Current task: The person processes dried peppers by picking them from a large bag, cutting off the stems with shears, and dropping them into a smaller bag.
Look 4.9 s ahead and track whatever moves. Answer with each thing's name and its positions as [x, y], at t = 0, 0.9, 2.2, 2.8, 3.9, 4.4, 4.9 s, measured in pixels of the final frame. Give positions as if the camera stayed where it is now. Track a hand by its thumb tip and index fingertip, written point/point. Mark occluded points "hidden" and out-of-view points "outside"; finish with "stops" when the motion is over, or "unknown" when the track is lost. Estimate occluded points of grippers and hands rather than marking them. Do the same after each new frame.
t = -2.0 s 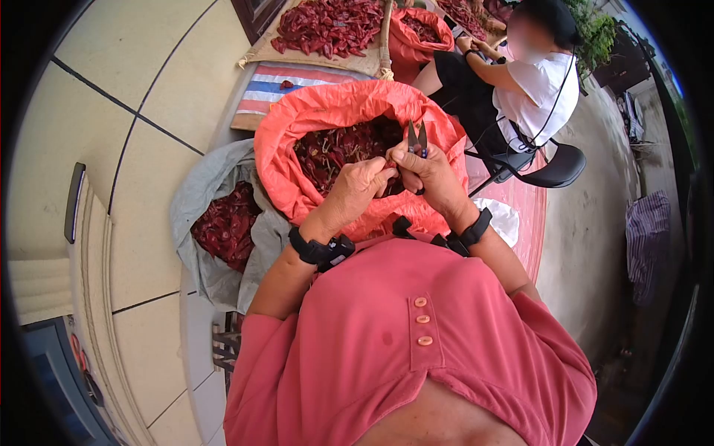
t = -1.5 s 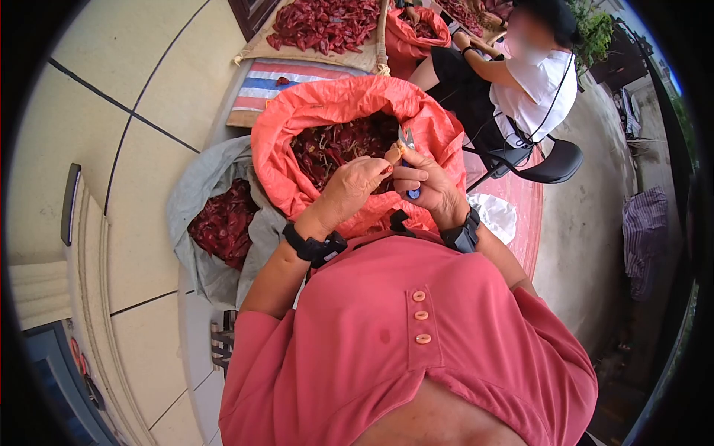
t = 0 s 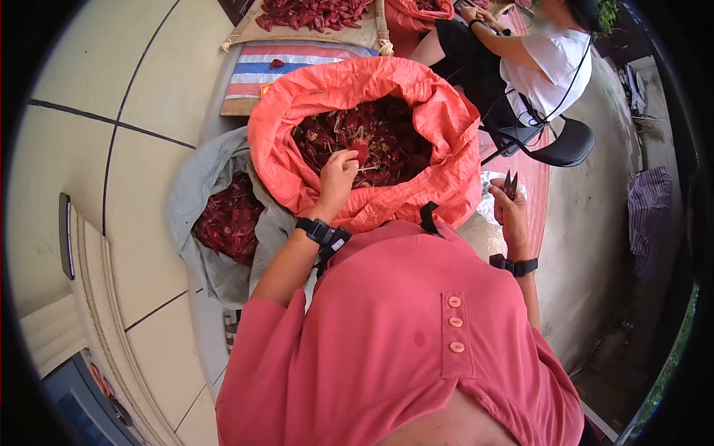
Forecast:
small shears with blue handle: [510, 190] [402, 142] [499, 197] [510, 193] [422, 134] [461, 148] [497, 196]
dried red pepper: [358, 152] [381, 163] hidden hidden hidden hidden hidden
dried red pepper: hidden hidden hidden [350, 144] [391, 160] [343, 183] hidden
left hand: [357, 164]/[352, 151] [388, 161]/[386, 162] [345, 160]/[357, 149] [356, 150]/[347, 137] [396, 160]/[394, 154] [346, 188]/[347, 171] [265, 201]/[258, 185]
right hand: [494, 188]/[493, 183] [381, 151]/[379, 142] [490, 196]/[491, 192] [497, 192]/[497, 186] [399, 141]/[402, 148] [443, 147]/[440, 148] [487, 203]/[487, 195]

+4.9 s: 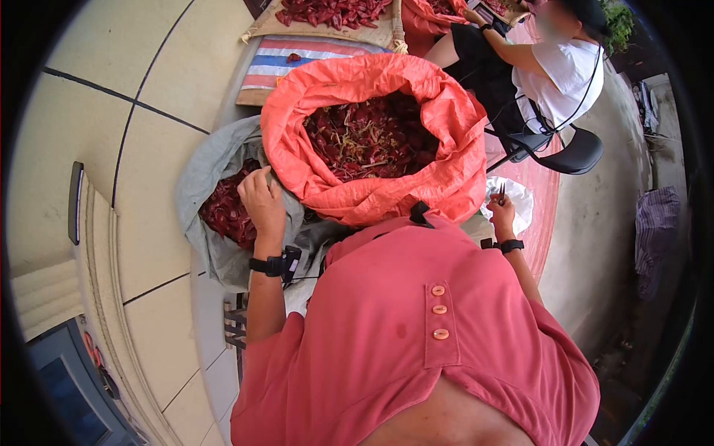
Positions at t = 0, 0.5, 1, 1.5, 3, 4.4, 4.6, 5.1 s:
small shears with blue handle: [501, 197] [493, 221] [495, 261] [502, 230] [427, 148] [515, 172] [511, 194] [500, 208]
dried red pepper: hidden hidden hidden hidden [396, 151] [267, 188] hidden hidden
left hand: [272, 183]/[267, 167] [340, 157]/[312, 139] [340, 149]/[332, 132] [374, 170]/[392, 156] [412, 154]/[411, 144] [270, 192]/[265, 181] [258, 193]/[252, 180] [368, 149]/[355, 133]
right hand: [491, 204]/[491, 196] [484, 224]/[484, 216] [485, 263]/[486, 255] [491, 232]/[492, 224] [409, 146]/[411, 138] [501, 170]/[502, 167] [499, 192]/[500, 189] [490, 210]/[490, 205]

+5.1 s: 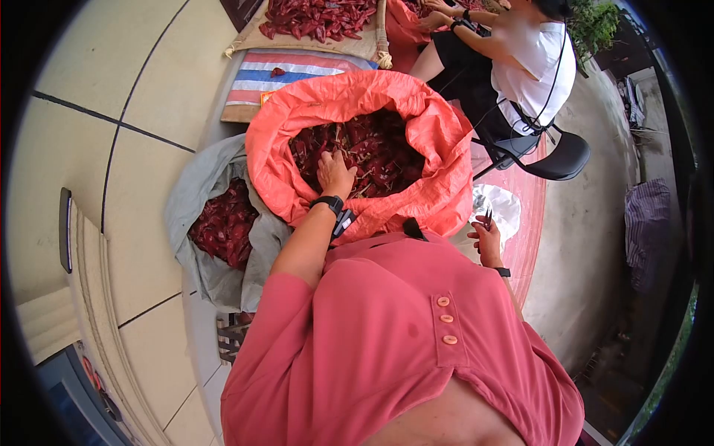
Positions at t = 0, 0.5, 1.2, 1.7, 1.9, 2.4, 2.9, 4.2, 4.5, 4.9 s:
small shears with blue handle: [488, 221] [476, 174] [388, 155] [397, 165] [396, 169] [461, 159] [496, 212] [409, 158] [431, 150] [424, 159]
dried red pepper: hidden [355, 157] [371, 163] [371, 180] [371, 184] [342, 184] hidden hidden hidden hidden
left hand: [354, 168]/[340, 152] [369, 165]/[356, 142] [382, 164]/[385, 161] [377, 187]/[372, 177] [378, 191]/[369, 187] [347, 191]/[343, 177] [241, 221]/[228, 206] [392, 165]/[384, 167] [414, 161]/[399, 142] [405, 167]/[402, 158]
right hand: [477, 224]/[477, 218] [456, 179]/[454, 173] [378, 158]/[378, 150] [387, 166]/[384, 168] [388, 169]/[384, 174] [447, 159]/[445, 155] [485, 213]/[486, 209] [393, 171]/[394, 162] [409, 158]/[409, 156] [404, 158]/[406, 153]

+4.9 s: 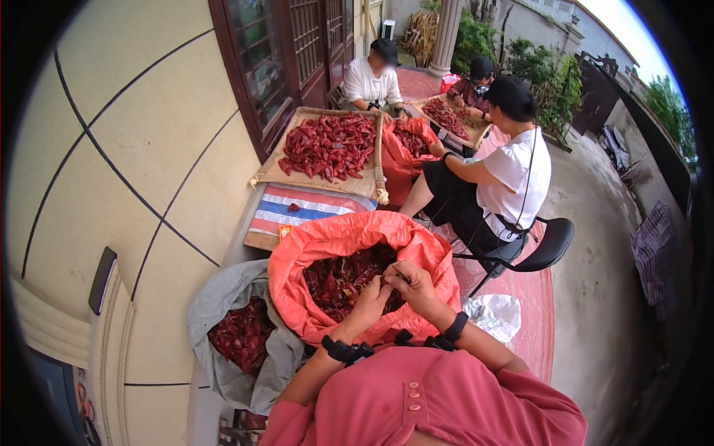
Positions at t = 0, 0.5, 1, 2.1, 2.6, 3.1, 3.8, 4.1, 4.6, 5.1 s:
small shears with blue handle: [402, 278] [386, 279] [395, 275] [481, 319] [472, 328] [403, 280] [372, 284] [391, 262] [377, 284] [408, 267]
dried red pepper: [385, 283] [380, 289] [376, 294] hidden hidden hidden hidden hidden hidden hidden
dried red pepper: hidden hidden hidden hidden hidden [369, 280] [368, 287] [366, 289] [367, 294] [374, 297]
left hand: [392, 286]/[390, 280] [382, 285]/[381, 279] [382, 298]/[382, 298] [365, 293]/[367, 277] [367, 283]/[370, 272] [373, 285]/[371, 275] [376, 285]/[378, 280] [371, 292]/[369, 297] [373, 296]/[370, 298] [383, 303]/[381, 292]
right hand: [387, 279]/[388, 275] [378, 282]/[378, 275] [385, 279]/[384, 282] [471, 324]/[471, 317] [461, 330]/[459, 326] [393, 287]/[393, 282] [371, 283]/[371, 275] [374, 269]/[376, 264] [365, 285]/[368, 282] [394, 265]/[392, 272]

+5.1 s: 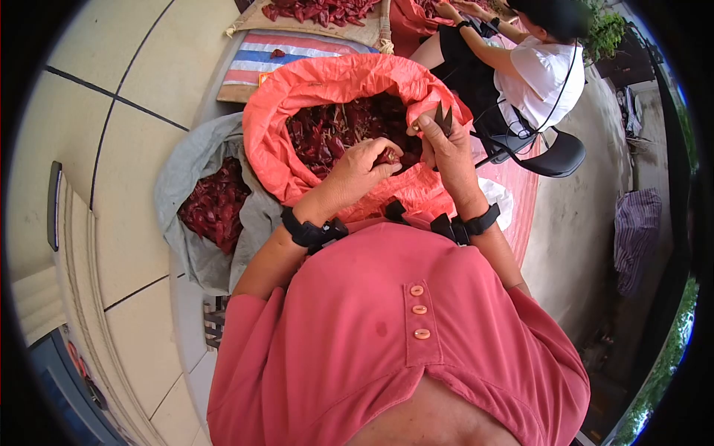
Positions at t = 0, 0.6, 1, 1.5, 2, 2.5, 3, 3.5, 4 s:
small shears with blue handle: [443, 126] [479, 197] [444, 165] [404, 147] [400, 151] [417, 174] [411, 174] [410, 152] [403, 155]
dried red pepper: [387, 157] [364, 142] [367, 137] [366, 138] [377, 146] [380, 139] [383, 135] [378, 145] [384, 155]
left hand: [398, 167]/[396, 152] [369, 154]/[372, 132] [371, 146]/[370, 131] [366, 146]/[366, 133] [371, 147]/[375, 136] [380, 150]/[376, 142] [383, 143]/[382, 127] [371, 144]/[371, 141] [383, 155]/[382, 149]
right hand: [423, 119]/[419, 129] [473, 192]/[480, 200] [439, 172]/[439, 160] [401, 162]/[407, 142] [397, 162]/[406, 151] [403, 149]/[396, 165] [400, 144]/[393, 158] [410, 159]/[404, 163] [401, 167]/[400, 158]

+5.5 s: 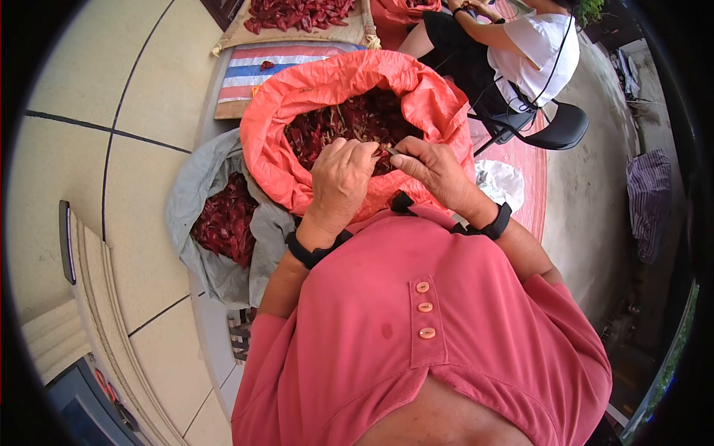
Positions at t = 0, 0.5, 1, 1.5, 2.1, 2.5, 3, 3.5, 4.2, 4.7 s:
small shears with blue handle: [396, 153] [391, 152] [386, 154] [431, 129] [426, 157] [450, 165] [412, 119] [397, 132] [443, 128] [510, 159]
dried red pepper: [379, 154] [371, 153] [363, 156] [269, 171] hidden hidden hidden hidden hidden hidden
dried red pepper: hidden hidden hidden hidden hidden hidden [365, 136] [369, 146] [410, 155] [269, 219]
left hand: [371, 156]/[371, 146] [366, 156]/[364, 145] [360, 159]/[358, 148] [273, 174]/[266, 167] [341, 151]/[330, 148] [339, 140]/[325, 139] [368, 143]/[363, 128] [389, 153]/[379, 137] [422, 159]/[420, 166] [282, 227]/[264, 205]
right hand: [395, 161]/[399, 161] [388, 163]/[391, 156] [381, 167]/[384, 162] [433, 130]/[426, 139] [423, 161]/[424, 168] [449, 170]/[448, 174] [387, 126]/[385, 120] [377, 143]/[375, 141] [426, 125]/[420, 135] [499, 159]/[498, 156]

